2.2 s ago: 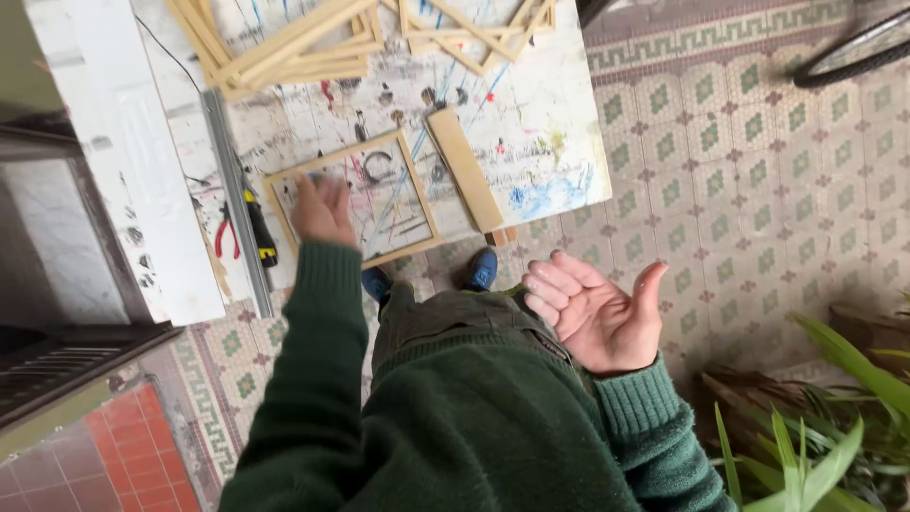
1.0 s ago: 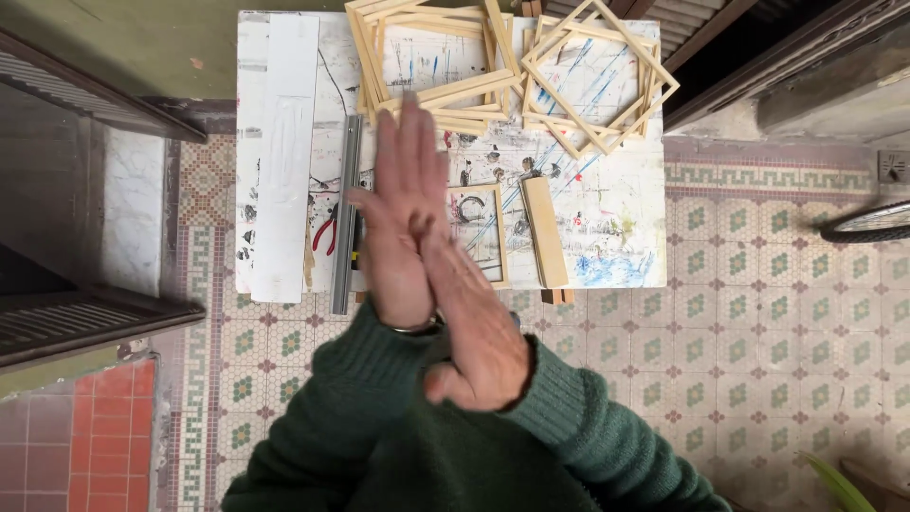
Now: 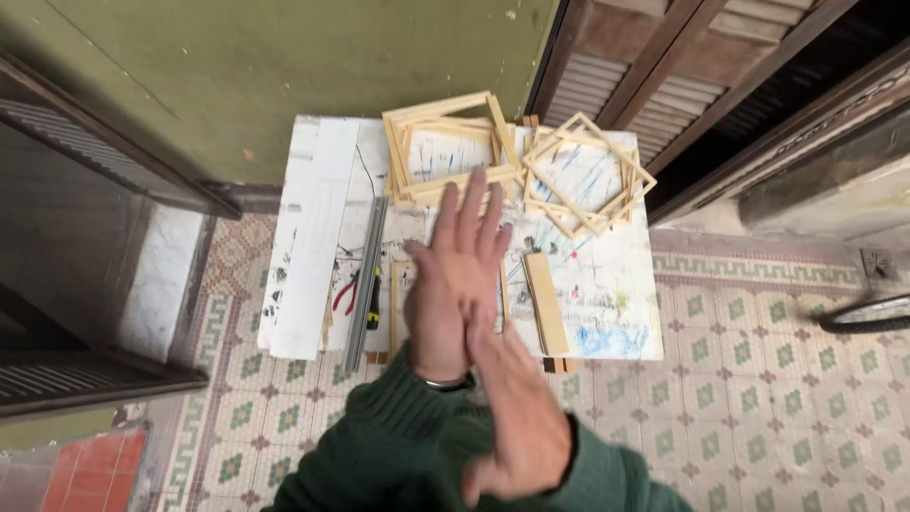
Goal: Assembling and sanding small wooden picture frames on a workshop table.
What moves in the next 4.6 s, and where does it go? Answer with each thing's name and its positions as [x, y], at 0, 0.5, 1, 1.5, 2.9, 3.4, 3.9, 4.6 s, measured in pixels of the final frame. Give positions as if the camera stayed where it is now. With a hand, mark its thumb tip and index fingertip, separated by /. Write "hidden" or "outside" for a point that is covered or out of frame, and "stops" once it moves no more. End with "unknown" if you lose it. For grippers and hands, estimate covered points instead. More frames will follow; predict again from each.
small rectangular wooden picture frame: [448, 307] [448, 307] [448, 307] [448, 307] [448, 307] [448, 307] [448, 307] [456, 287]
left hand: [422, 250]/[462, 179] [438, 248]/[475, 176] [523, 276]/[539, 211] [518, 255]/[526, 209] [632, 316]/[624, 204] [675, 247]/[635, 189] [522, 235]/[530, 227] [459, 346]/[457, 326]
right hand: [476, 483]/[489, 307] outside/[517, 343] outside/[575, 350] [577, 448]/[578, 309] [681, 191]/[623, 132] [708, 193]/[610, 189] [595, 334]/[585, 340] [532, 314]/[555, 286]

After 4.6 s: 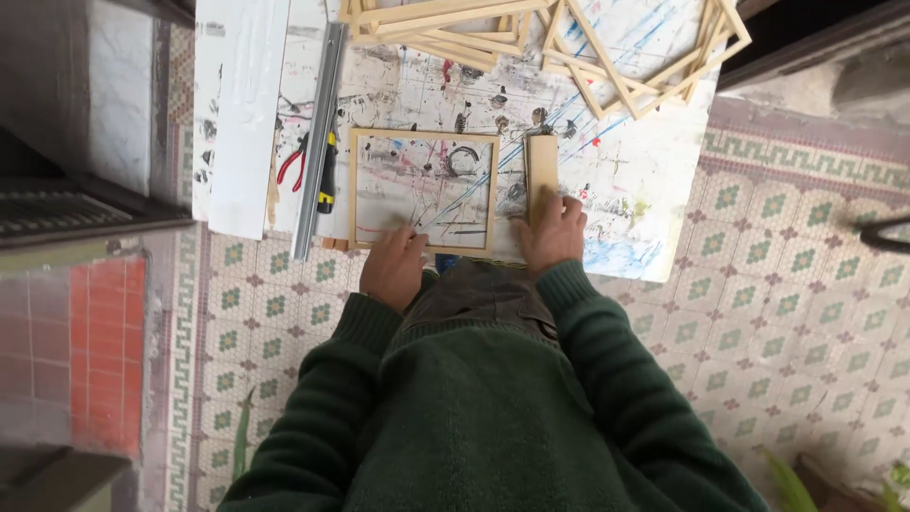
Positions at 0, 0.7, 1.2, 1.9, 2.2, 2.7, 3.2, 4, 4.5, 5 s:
small rectangular wooden picture frame: [424, 192] [539, 213] [562, 207] [560, 225] [564, 223] [573, 224] [568, 223] [572, 229] [571, 218] [576, 226]
wooden sanding block: [542, 195] [664, 328] [696, 344] [640, 255] [637, 252] [642, 251] [647, 243] [654, 203] [652, 213] [639, 269]
left hand: [424, 259]/[424, 236] [505, 268]/[503, 262] [539, 267]/[542, 258] [538, 281]/[539, 273] [544, 278]/[544, 272] [567, 281]/[568, 245] [575, 290]/[584, 217] [574, 291]/[588, 222] [574, 284]/[589, 216] [579, 283]/[588, 215]
right hand: [517, 222]/[551, 190] [639, 337]/[687, 321] [664, 356]/[698, 338] [616, 249]/[617, 239] [609, 248]/[614, 237] [613, 251]/[616, 241] [629, 246]/[636, 228] [646, 210]/[647, 194] [647, 224]/[651, 203] [636, 258]/[636, 242]

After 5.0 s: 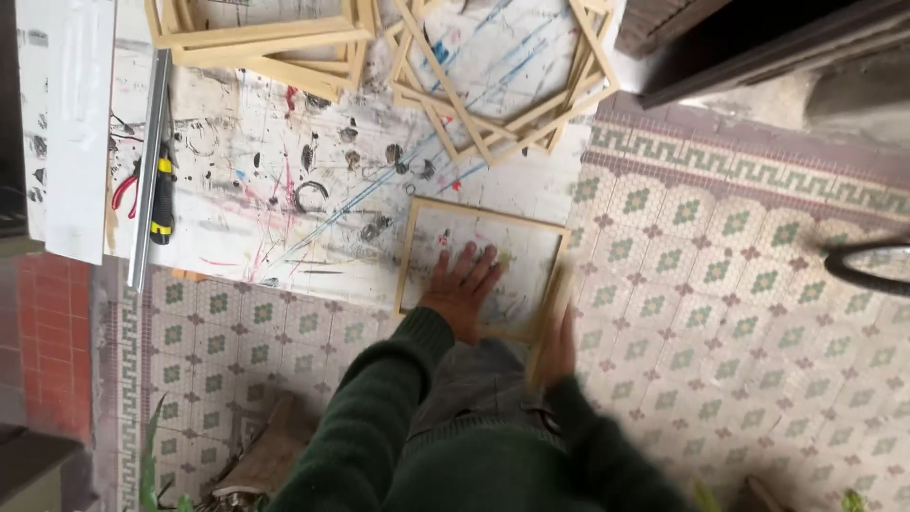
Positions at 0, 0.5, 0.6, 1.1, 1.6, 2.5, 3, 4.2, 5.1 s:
wooden sanding block: [550, 321] [547, 334] [562, 281] [569, 244] [563, 263] [557, 323] [552, 337] [560, 312] [558, 316]
right hand: [560, 301]/[568, 280] [553, 318]/[562, 296] [563, 285]/[572, 264] [568, 252]/[577, 230] [564, 271]/[575, 246] [562, 298]/[576, 272] [555, 313]/[573, 288] [559, 306]/[581, 278] [566, 303]/[576, 272]

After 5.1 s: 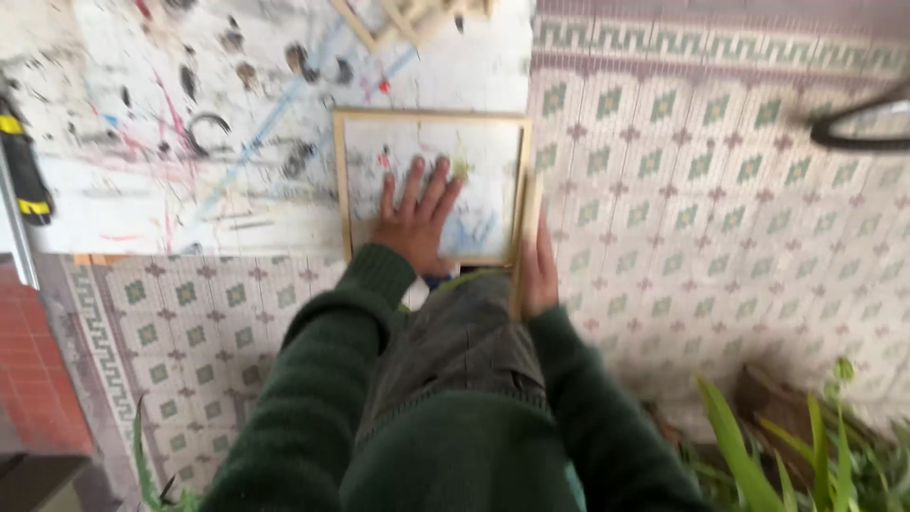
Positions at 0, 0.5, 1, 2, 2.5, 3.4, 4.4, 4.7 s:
small rectangular wooden picture frame: [432, 189] [427, 177] [419, 178] [424, 179] [417, 176] [418, 170] [414, 184] [408, 173]
wooden sanding block: [526, 245] [521, 101] [519, 98] [529, 121] [486, 91] [492, 133] [467, 124] [488, 83]
left hand: [450, 260]/[455, 167] [450, 264]/[453, 170] [411, 116]/[414, 98] [409, 110]/[415, 93] [406, 110]/[411, 92] [403, 112]/[406, 96] stops
right hand: [533, 228]/[541, 193] [507, 126]/[522, 81] [509, 122]/[523, 77] [511, 137]/[523, 97] [482, 116]/[490, 80] [486, 153]/[489, 121] [471, 152]/[474, 110] [478, 123]/[488, 85]

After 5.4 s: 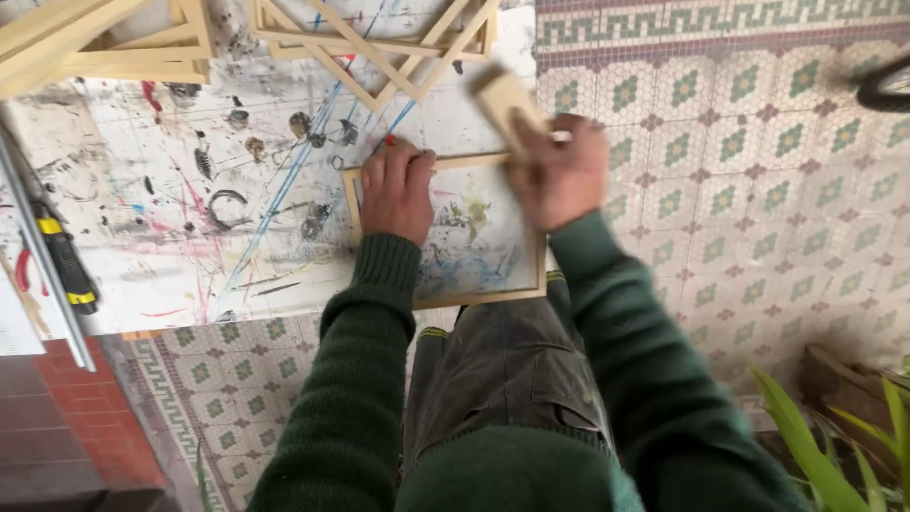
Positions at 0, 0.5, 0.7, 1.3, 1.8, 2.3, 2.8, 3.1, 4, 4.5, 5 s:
wooden sanding block: [522, 127] [506, 195] [552, 155] [519, 200] [554, 155] [497, 158] [531, 185] [517, 197] [553, 166] [496, 138] [513, 178]
right hand: [517, 166]/[519, 126] [509, 205]/[507, 176] [536, 188]/[552, 153] [515, 214]/[516, 185] [534, 182]/[553, 148] [496, 182]/[505, 148] [521, 200]/[529, 167] [515, 206]/[519, 179] [530, 185]/[549, 155] [500, 177]/[500, 132] [519, 205]/[511, 168]

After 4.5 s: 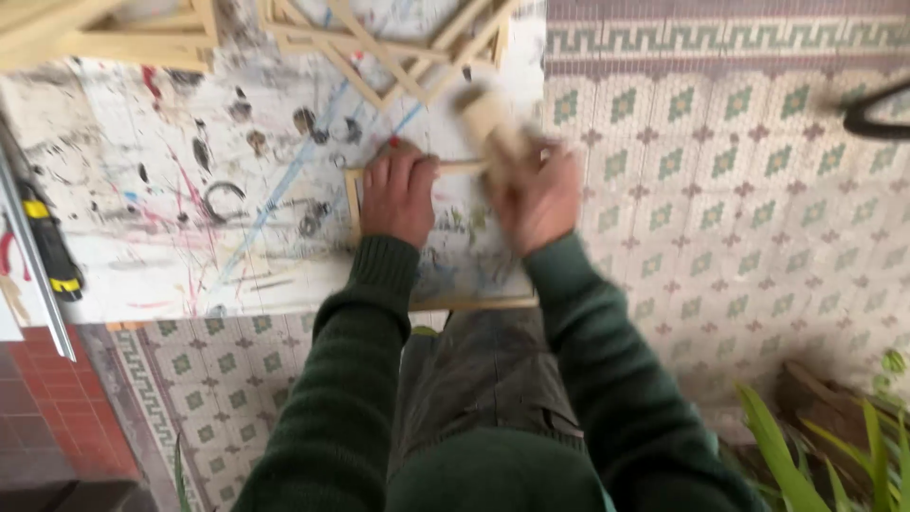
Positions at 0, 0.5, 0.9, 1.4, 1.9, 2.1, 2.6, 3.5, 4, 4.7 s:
small rectangular wooden picture frame: [446, 235] [440, 221] [444, 218] [455, 215] [455, 230] [452, 223] stops
wooden sanding block: [502, 142] [516, 184] [544, 216] [565, 246] [530, 308] [561, 264] [514, 297] [550, 261] [496, 283] [513, 259]
left hand: [432, 172]/[433, 156] [424, 172]/[430, 157] [426, 167]/[428, 153] [435, 152]/[437, 142] [432, 154]/[435, 148] [430, 153]/[429, 146] [426, 152]/[427, 144] [429, 154]/[428, 143] stops
right hand: [504, 181]/[506, 138] [520, 211]/[515, 174] [550, 245]/[539, 210] [559, 276]/[564, 250] [535, 323]/[532, 293] [553, 297]/[556, 264] [527, 314]/[518, 283] [538, 287]/[544, 263] [505, 301]/[504, 272] [523, 281]/[524, 252]

